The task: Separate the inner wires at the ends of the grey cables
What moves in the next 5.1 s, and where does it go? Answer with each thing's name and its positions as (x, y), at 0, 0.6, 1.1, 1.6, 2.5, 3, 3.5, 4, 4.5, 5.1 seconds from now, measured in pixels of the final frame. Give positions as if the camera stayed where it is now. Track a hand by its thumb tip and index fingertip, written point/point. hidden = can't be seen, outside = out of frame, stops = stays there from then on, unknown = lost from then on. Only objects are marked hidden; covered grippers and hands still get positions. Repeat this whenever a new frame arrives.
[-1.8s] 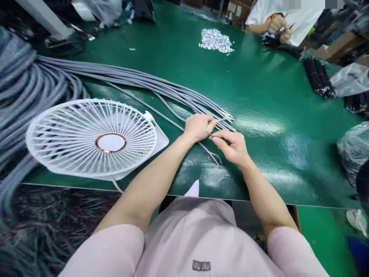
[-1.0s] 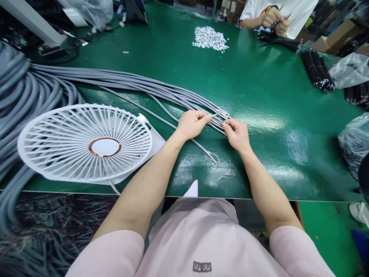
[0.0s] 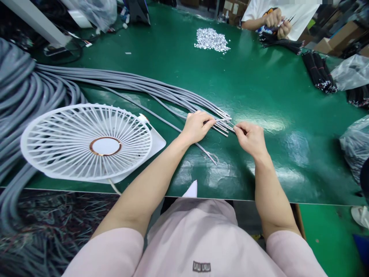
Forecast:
grey cable with stripped end: (216, 121) (216, 123) (215, 126) (213, 117) (214, 118) (215, 119) (213, 118) (209, 115) (213, 121) (216, 120)
thin metal pick: (234, 127) (229, 125) (209, 139) (232, 127) (226, 123) (221, 122) (218, 128) (221, 121) (214, 125) (235, 126)
left hand: (215, 120)/(214, 125) (216, 124)/(215, 127) (215, 125)/(213, 130) (212, 117)/(211, 122) (214, 118)/(212, 123) (215, 119)/(212, 125) (213, 117)/(208, 125) (210, 113)/(206, 125) (213, 121)/(210, 127) (215, 121)/(214, 125)
right hand: (236, 128)/(233, 133) (229, 127)/(226, 130) (212, 137)/(213, 143) (233, 126)/(237, 135) (226, 123)/(228, 133) (222, 122)/(224, 131) (217, 130)/(219, 138) (221, 122)/(223, 131) (216, 124)/(216, 132) (237, 127)/(239, 135)

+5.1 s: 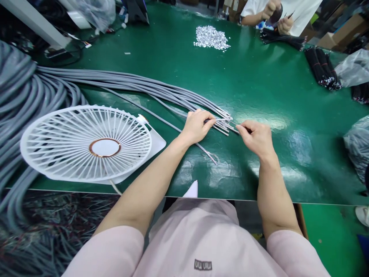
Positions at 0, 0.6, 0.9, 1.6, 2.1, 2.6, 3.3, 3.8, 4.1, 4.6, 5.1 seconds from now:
thin metal pick: (236, 125) (230, 126) (224, 127) (223, 125) (232, 125) (223, 127) (230, 126) (232, 119) (229, 124) (220, 128) (219, 126)
left hand: (215, 120)/(214, 124) (216, 122)/(215, 125) (216, 123)/(215, 125) (215, 121)/(213, 125) (216, 120)/(217, 119) (215, 121)/(221, 118) (213, 122)/(213, 114) (214, 124)/(214, 118) (213, 117)/(213, 118) (211, 116)/(213, 117) (210, 114)/(211, 118)
right hand: (238, 126)/(240, 134) (230, 126)/(232, 134) (224, 125)/(225, 133) (224, 126)/(227, 136) (233, 125)/(235, 132) (225, 125)/(226, 132) (233, 126)/(235, 134) (230, 121)/(227, 129) (230, 125)/(230, 132) (222, 128)/(219, 134) (220, 125)/(219, 131)

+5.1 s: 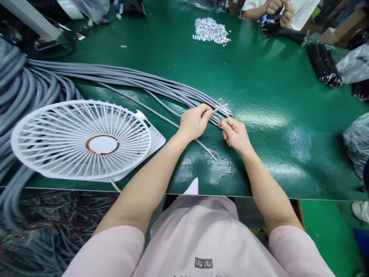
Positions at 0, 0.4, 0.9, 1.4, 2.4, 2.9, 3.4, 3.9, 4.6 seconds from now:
right hand: (221, 122)/(219, 128) (220, 120)/(218, 126) (220, 119)/(218, 126) (218, 116)/(216, 124) (224, 120)/(221, 125) (219, 120)/(215, 125) stops

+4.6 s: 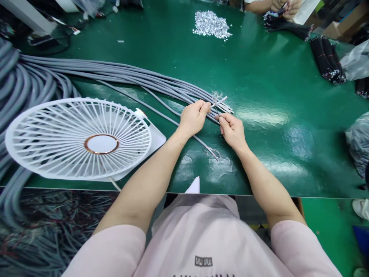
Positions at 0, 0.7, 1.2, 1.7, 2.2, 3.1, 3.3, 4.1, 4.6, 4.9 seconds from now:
grey cable with stripped end: (211, 106) (211, 106) (212, 106) (215, 109) (215, 111) (216, 116) stops
thin metal pick: (218, 116) (219, 116) (219, 116) (220, 115) (219, 116) (233, 120) (231, 120) (229, 120) stops
left hand: (208, 102)/(208, 113) (209, 103)/(208, 113) (211, 103)/(209, 114) (214, 107)/(211, 115) (215, 111)/(212, 117) (215, 116)/(218, 109) (216, 117)/(218, 107) (215, 119)/(218, 107) (215, 118)/(214, 108) (215, 117)/(212, 107)
right hand: (219, 115)/(214, 121) (219, 115)/(215, 121) (219, 115)/(215, 121) (220, 114)/(216, 119) (219, 115)/(214, 122) (236, 124)/(230, 122) (234, 124)/(229, 122) (229, 121)/(226, 121) (225, 120)/(227, 126) (224, 119)/(227, 125)

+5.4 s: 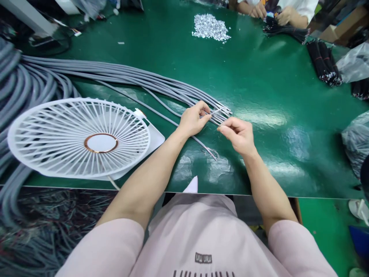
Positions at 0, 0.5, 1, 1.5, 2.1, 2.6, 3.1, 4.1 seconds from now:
thin metal pick: (219, 128) (228, 117) (217, 121) (216, 120) (216, 118) (219, 115) (228, 109) (214, 116)
left hand: (210, 116)/(209, 113) (210, 117)/(210, 113) (209, 112)/(210, 109) (209, 112)/(210, 110) (211, 116)/(213, 112) (211, 115)/(214, 111) (210, 116)/(212, 114) (206, 106)/(207, 112)
right hand: (221, 123)/(223, 129) (230, 117)/(231, 125) (217, 121)/(215, 126) (217, 119)/(215, 125) (215, 115)/(214, 122) (218, 113)/(216, 120) (231, 111)/(225, 118) (216, 118)/(211, 121)

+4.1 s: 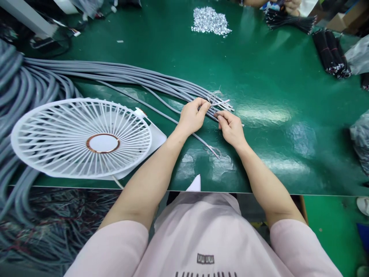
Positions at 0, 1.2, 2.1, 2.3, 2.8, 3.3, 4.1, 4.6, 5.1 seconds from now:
grey cable with stripped end: (210, 105) (210, 104) (211, 107) (213, 109) (214, 113) (215, 115) (215, 116) (214, 116) (214, 112)
thin metal pick: (216, 114) (216, 114) (216, 113) (217, 112) (239, 107) (229, 116) (225, 117) (228, 107) (227, 115)
left hand: (208, 103)/(208, 109) (207, 102)/(208, 109) (210, 105)/(210, 111) (212, 109)/(213, 114) (211, 113)/(211, 120) (215, 117)/(214, 117) (215, 117)/(213, 117) (215, 118)/(214, 118) (213, 112)/(213, 114)
right hand: (218, 116)/(213, 119) (217, 115)/(212, 118) (216, 114)/(212, 117) (216, 112)/(214, 116) (242, 113)/(235, 109) (233, 121)/(226, 119) (228, 120)/(221, 117) (233, 111)/(228, 105) (232, 120)/(224, 117)

